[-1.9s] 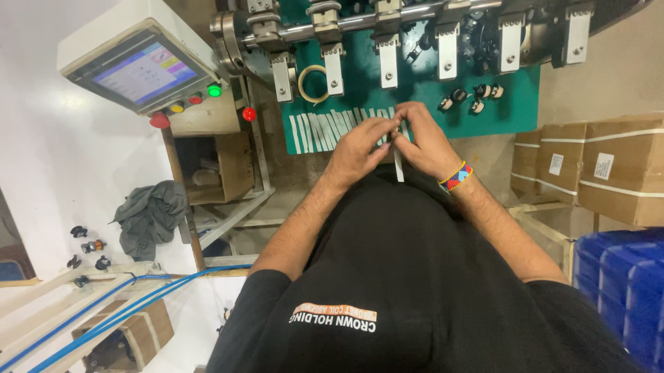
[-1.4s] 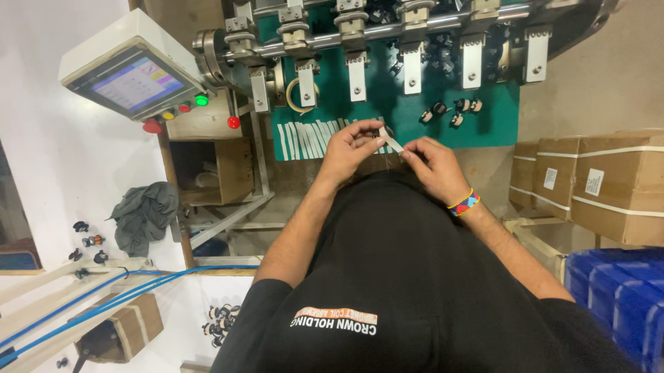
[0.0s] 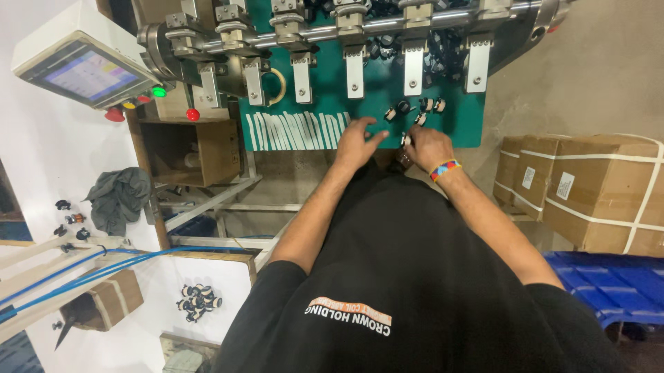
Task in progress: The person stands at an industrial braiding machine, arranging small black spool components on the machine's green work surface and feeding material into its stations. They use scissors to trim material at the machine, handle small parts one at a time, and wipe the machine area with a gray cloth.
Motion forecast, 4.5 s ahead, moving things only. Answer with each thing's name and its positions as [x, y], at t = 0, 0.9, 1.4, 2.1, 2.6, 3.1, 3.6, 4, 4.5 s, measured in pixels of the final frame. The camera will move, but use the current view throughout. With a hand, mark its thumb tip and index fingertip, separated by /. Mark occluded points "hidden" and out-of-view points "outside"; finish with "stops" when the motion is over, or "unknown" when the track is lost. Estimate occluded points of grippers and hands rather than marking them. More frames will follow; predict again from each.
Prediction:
small black spool: hidden hidden hidden hidden hidden [333, 121] [334, 123] [365, 134] [371, 134]
handful of black spools: hidden hidden hidden [336, 87] [325, 104] [291, 129] [248, 92] [274, 106] [305, 123]
left hand: [391, 132]/[377, 115] [383, 55]/[383, 23] [367, 45]/[365, 18] [338, 75]/[352, 80] [317, 77]/[338, 81] [282, 101]/[300, 101] [258, 72]/[262, 67] [266, 55]/[263, 43] [318, 102]/[324, 96]
right hand: [405, 141]/[410, 134] [421, 205]/[427, 207] [408, 206]/[418, 204] [400, 170]/[404, 168] [369, 127]/[378, 120] [341, 128]/[337, 110] [336, 133]/[337, 123] [372, 134]/[367, 129] [380, 129]/[376, 126]

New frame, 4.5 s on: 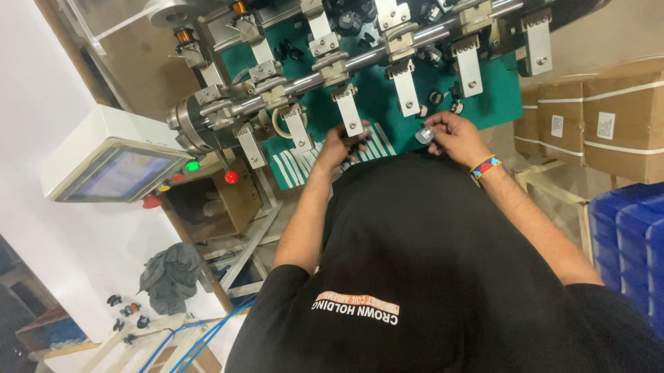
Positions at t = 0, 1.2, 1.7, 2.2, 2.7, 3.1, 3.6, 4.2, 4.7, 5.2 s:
small black spool: [424, 136] [514, 78] [520, 74] stops
small black spool: hidden hidden [477, 140] [456, 132] [451, 151] [457, 143] [467, 98] [470, 99] [470, 99] hidden
small black spool: hidden hidden hidden hidden hidden hidden hidden [433, 148] [413, 127] [412, 118]
handful of black spools: [351, 145] [458, 158] [456, 154] [424, 161] [422, 170] [434, 168] [434, 159] [406, 152] [379, 163] [380, 184]
left hand: [361, 121]/[362, 112] [455, 134]/[462, 134] [459, 127]/[466, 123] [437, 141]/[439, 140] [433, 143]/[442, 149] [445, 143]/[454, 151] [439, 146]/[439, 132] [420, 141]/[414, 132] [387, 150]/[382, 145] [386, 162]/[382, 151]
right hand: [431, 128]/[424, 126] [522, 87]/[516, 82] [487, 121]/[469, 118] [451, 133]/[450, 118] [445, 154]/[438, 130] [457, 146]/[450, 135] [455, 102]/[460, 95] [431, 154]/[421, 136] [417, 129]/[413, 124] [403, 132]/[398, 126]

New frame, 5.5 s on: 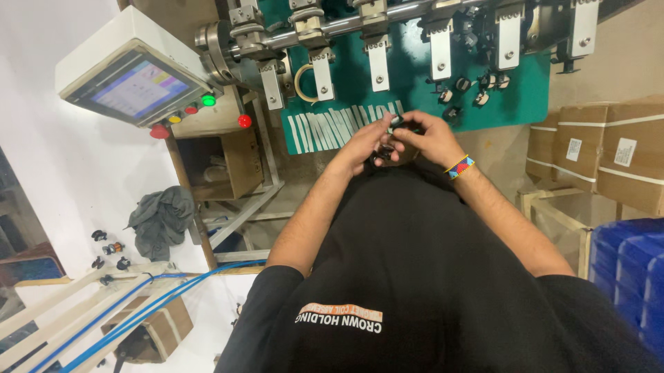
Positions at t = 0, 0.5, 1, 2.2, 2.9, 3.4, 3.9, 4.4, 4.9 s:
bunch of taped spools: [474, 88] [474, 88] [474, 88] [474, 88] [474, 88] [474, 88] [474, 88] [455, 86] [457, 83]
small black spool: [397, 123] [383, 98] stops
small black spool: hidden hidden [344, 137] [331, 109] stops
small black spool: hidden hidden [321, 164] [295, 140] [283, 117] stops
handful of black spools: [381, 153] [346, 156] hidden hidden hidden hidden hidden hidden hidden
left hand: [386, 115]/[402, 122] [355, 136]/[360, 131] [339, 128]/[353, 120] [313, 141]/[307, 127] [303, 155]/[301, 149] [305, 186]/[305, 188] [319, 167]/[318, 171] [356, 184]/[354, 191] [384, 198]/[380, 201]
right hand: [399, 133]/[396, 122] [381, 104]/[385, 100] [353, 140]/[347, 137] [330, 117]/[326, 120] [293, 119]/[294, 117] [348, 131]/[355, 111] [465, 73]/[495, 64] [441, 96]/[447, 74] [441, 100]/[447, 75]

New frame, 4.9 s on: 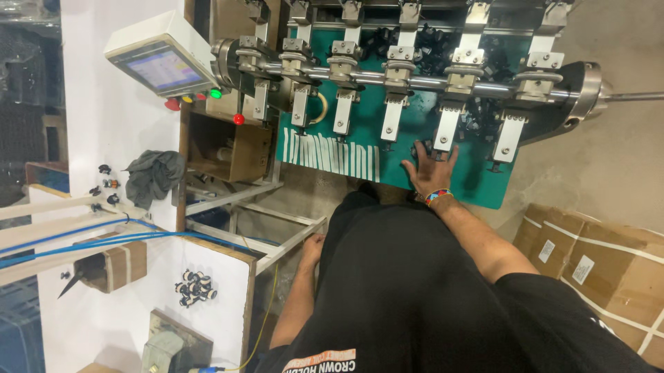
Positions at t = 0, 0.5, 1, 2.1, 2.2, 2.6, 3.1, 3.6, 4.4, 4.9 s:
gray cloth: [155, 176] [155, 176] [155, 176] [155, 176] [155, 176] [155, 176] [155, 176] [152, 174] [237, 221] [248, 191]
bunch of taped spools: [426, 152] [434, 153] [432, 156] [363, 177] [333, 190] [235, 253] [194, 287] [194, 287] [194, 287] hidden
left hand: [333, 228]/[331, 229] [335, 230]/[335, 232] [336, 235]/[335, 235] [307, 251]/[309, 260] [297, 256]/[300, 261] [265, 266]/[269, 265] [236, 256]/[238, 249] [152, 186]/[124, 174] [200, 218]/[207, 221] [227, 199]/[234, 175]
right hand: [404, 162]/[416, 143] [416, 166]/[418, 147] [416, 171]/[420, 153] [352, 175]/[348, 168] [323, 192]/[318, 185] [235, 266]/[225, 261] [212, 258]/[197, 250] [331, 210]/[344, 201] [247, 206]/[245, 194] [250, 197]/[239, 170]

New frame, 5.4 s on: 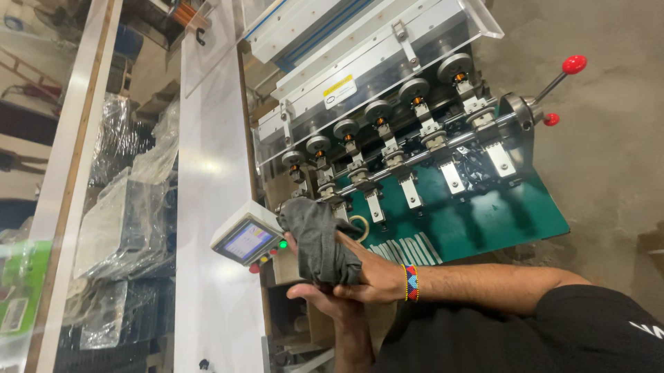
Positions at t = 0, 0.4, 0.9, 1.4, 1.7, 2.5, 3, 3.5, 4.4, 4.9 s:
gray cloth: [320, 243] [346, 241] [375, 236] [349, 247] [339, 268] [380, 243] [368, 261] [332, 250] [354, 247] [348, 236]
left hand: [292, 295]/[300, 241] [350, 301]/[358, 239] [408, 286]/[411, 256] [379, 264]/[326, 250] [339, 264]/[337, 257] [388, 263]/[369, 244] [351, 265]/[360, 257] [308, 302]/[342, 240] [361, 314]/[383, 254] [333, 271]/[349, 239]
right hand: [335, 297]/[314, 242] [350, 275]/[351, 228] [387, 206]/[368, 219] [380, 257]/[367, 275] [368, 316]/[337, 282] [382, 259]/[370, 253] [365, 273]/[355, 273] [360, 300]/[344, 260] [363, 271]/[352, 245] [362, 272]/[348, 239]

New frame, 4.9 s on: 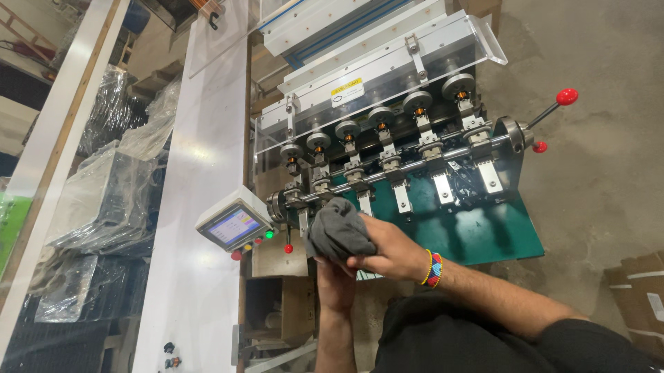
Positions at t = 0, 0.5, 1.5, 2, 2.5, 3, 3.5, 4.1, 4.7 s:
gray cloth: [338, 230] [334, 266] [339, 245] [322, 265] [308, 255] [273, 273] [239, 288] [176, 309] [176, 309]
left hand: [319, 263]/[337, 236] [357, 267]/[355, 254] [351, 253]/[354, 244] [318, 264]/[325, 259] [303, 271]/[314, 246] [274, 274]/[282, 270] [223, 285]/[230, 282] [245, 285]/[240, 287] [201, 279]/[204, 271]
right hand: [350, 264]/[339, 232] [351, 281]/[338, 261] [367, 260]/[357, 273] [343, 307]/[324, 283] [337, 248]/[334, 236] [278, 281]/[275, 279] [279, 297]/[266, 293] [401, 304]/[413, 302] [397, 297]/[405, 293]

